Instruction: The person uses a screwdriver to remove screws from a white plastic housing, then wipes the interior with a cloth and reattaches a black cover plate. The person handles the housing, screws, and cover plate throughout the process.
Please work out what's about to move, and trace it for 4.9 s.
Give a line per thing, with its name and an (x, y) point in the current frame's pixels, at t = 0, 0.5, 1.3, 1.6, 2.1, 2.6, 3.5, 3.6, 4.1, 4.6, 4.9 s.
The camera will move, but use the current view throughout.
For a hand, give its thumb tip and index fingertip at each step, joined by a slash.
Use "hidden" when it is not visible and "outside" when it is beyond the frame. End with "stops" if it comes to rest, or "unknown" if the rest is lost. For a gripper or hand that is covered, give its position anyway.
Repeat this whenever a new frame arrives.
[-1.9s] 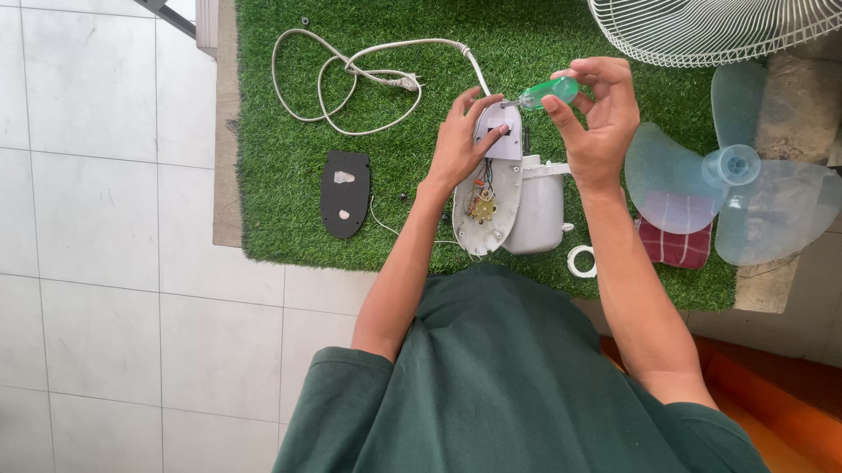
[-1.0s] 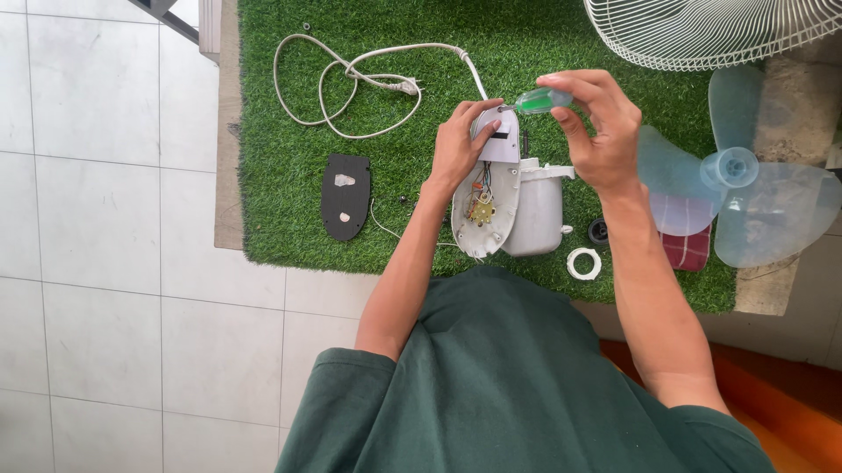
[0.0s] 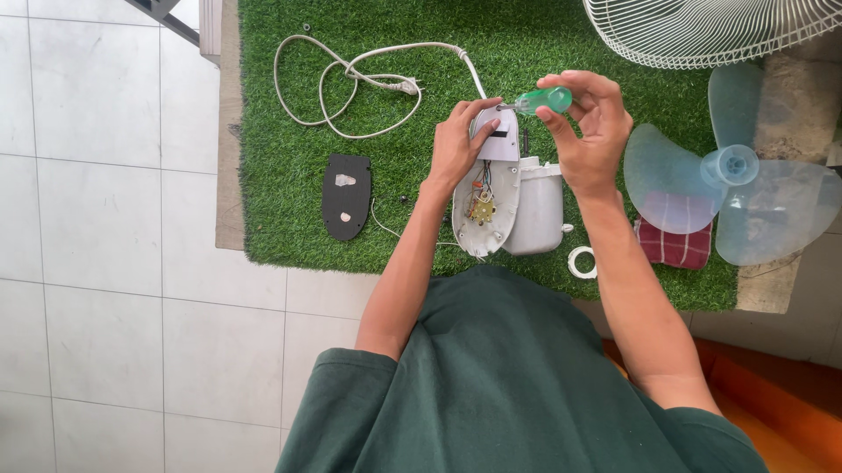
right hand: (538, 110)/(565, 75) (559, 100)/(552, 80) (536, 113)/(565, 84) (534, 117)/(540, 92) (556, 94)/(541, 69) (524, 114)/(546, 83) (553, 112)/(554, 89) (533, 114)/(547, 95) (530, 106)/(545, 92) (552, 107)/(552, 85) (567, 105)/(561, 85)

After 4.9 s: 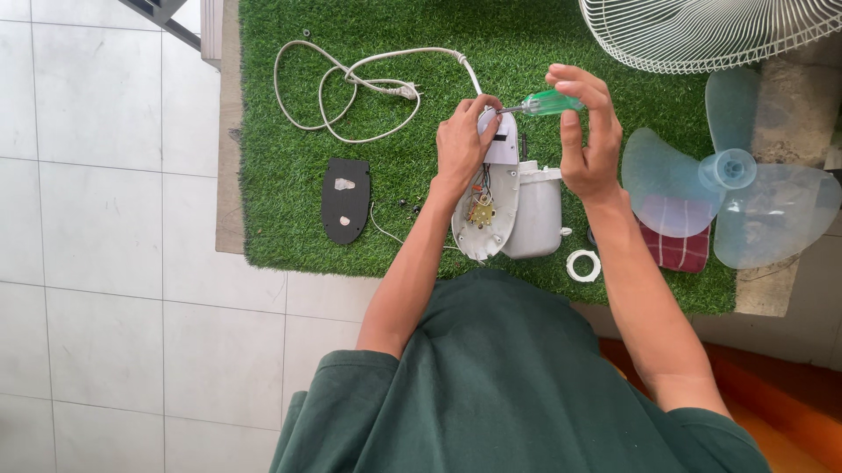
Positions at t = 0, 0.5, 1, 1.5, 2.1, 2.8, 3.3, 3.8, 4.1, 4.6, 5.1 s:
right hand: (566, 108)/(560, 87) (531, 118)/(547, 100) (551, 116)/(559, 95) (532, 131)/(551, 100) (521, 120)/(537, 104) (561, 104)/(562, 77) (533, 110)/(547, 94) (553, 106)/(547, 87) (535, 121)/(545, 102) (531, 113)/(545, 101) (533, 119)/(552, 94)

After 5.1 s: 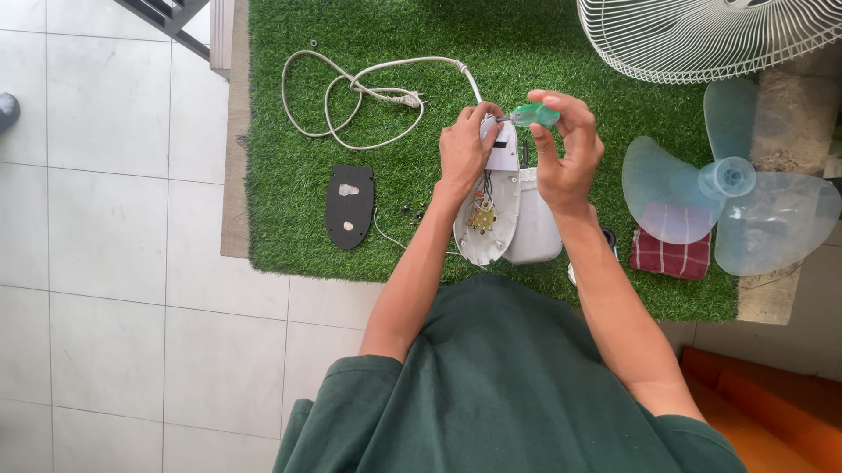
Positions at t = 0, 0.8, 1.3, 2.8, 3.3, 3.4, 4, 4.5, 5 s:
right hand: (531, 125)/(548, 100) (527, 123)/(541, 108) (544, 115)/(540, 98) (518, 130)/(549, 106) (519, 129)/(536, 119) (520, 133)/(534, 115) (524, 133)/(532, 114) (524, 132)/(539, 111) (548, 122)/(546, 91)

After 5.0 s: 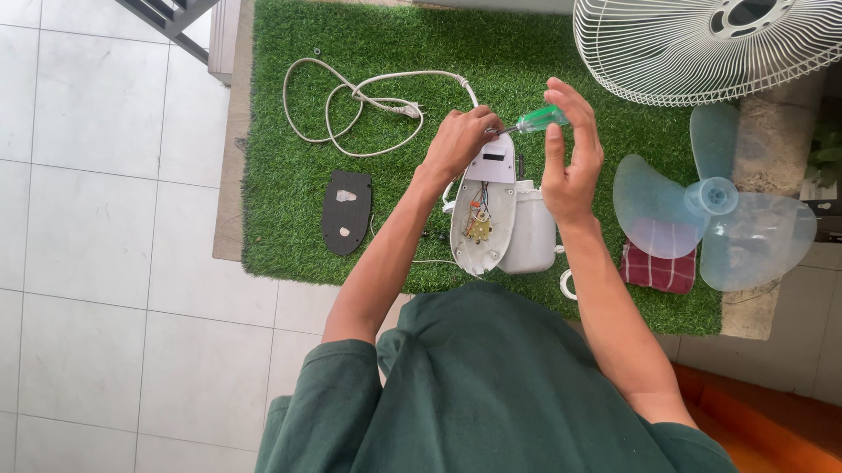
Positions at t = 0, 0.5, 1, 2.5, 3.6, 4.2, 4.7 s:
green-handled screwdriver: (534, 121) (529, 131) (533, 127) (535, 125) (451, 159) (418, 187) (416, 191)
small screw: hidden hidden hidden hidden (437, 176) (414, 201) (413, 204)
left hand: (497, 135)/(499, 130) (499, 137)/(495, 131) (501, 138)/(495, 129) (504, 138)/(498, 130) (440, 181)/(436, 174) (418, 209)/(415, 203) (419, 208)/(415, 203)
right hand: (551, 126)/(549, 97) (530, 134)/(542, 117) (546, 135)/(554, 106) (539, 136)/(546, 124) (456, 164)/(456, 135) (421, 196)/(416, 174) (422, 199)/(416, 178)

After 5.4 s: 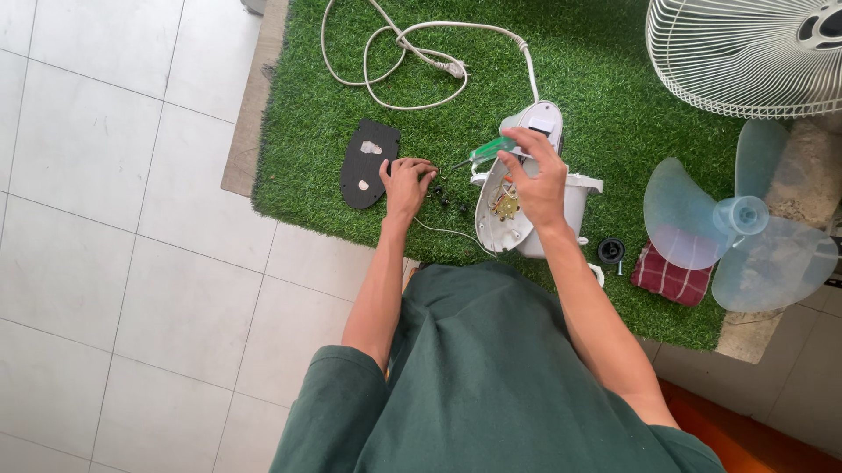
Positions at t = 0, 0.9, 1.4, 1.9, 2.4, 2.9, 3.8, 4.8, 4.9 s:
green-handled screwdriver: (485, 151) (570, 158) (653, 179) (656, 184) (639, 163) (629, 172) stops
small white slotted cover plate: (541, 127) (541, 127) (541, 127) (541, 127) (541, 127) (541, 127) (541, 127) (558, 126) (557, 127)
left hand: (434, 174)/(434, 171) (554, 208)/(559, 184) (639, 240)/(650, 223) (660, 253)/(658, 223) (655, 218)/(641, 197) (638, 223)/(623, 203) (622, 202)/(629, 190) (543, 147)/(552, 106) (543, 151)/(554, 111)
right hand: (499, 154)/(506, 131) (628, 195)/(615, 186) (640, 242)/(636, 222) (638, 241)/(643, 221) (641, 206)/(632, 195) (628, 213)/(629, 205) (635, 212)/(639, 205) (559, 157)/(579, 119) (557, 157)/(581, 117)

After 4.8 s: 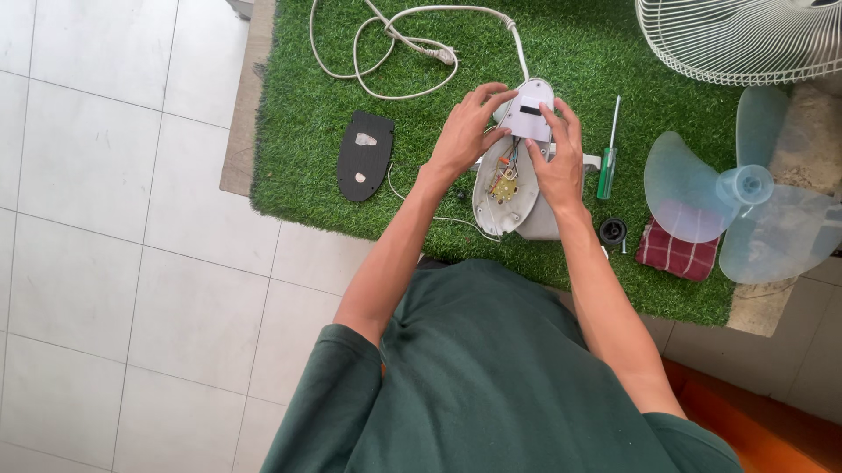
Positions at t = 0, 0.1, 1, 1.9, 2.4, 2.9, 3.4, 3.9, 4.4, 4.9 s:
small white slotted cover plate: (530, 112) (529, 113) (527, 112) (522, 111) (466, 135) (434, 145) (431, 143) (431, 145) (429, 144) (431, 131)
left hand: (509, 135)/(513, 92) (509, 139)/(516, 97) (510, 137)/(516, 104) (507, 134)/(508, 108) (453, 115)/(443, 121) (419, 121)/(417, 130) (415, 120)/(413, 129) (413, 128)/(410, 124) (419, 134)/(409, 119) (424, 127)/(427, 102)
right hand: (526, 144)/(542, 105) (524, 144)/(544, 102) (527, 143)/(538, 113) (524, 141)/(535, 117) (493, 131)/(494, 121) (451, 133)/(455, 124) (449, 131)/(459, 128) (463, 129)/(461, 132) (444, 137)/(452, 132) (420, 132)/(420, 120)

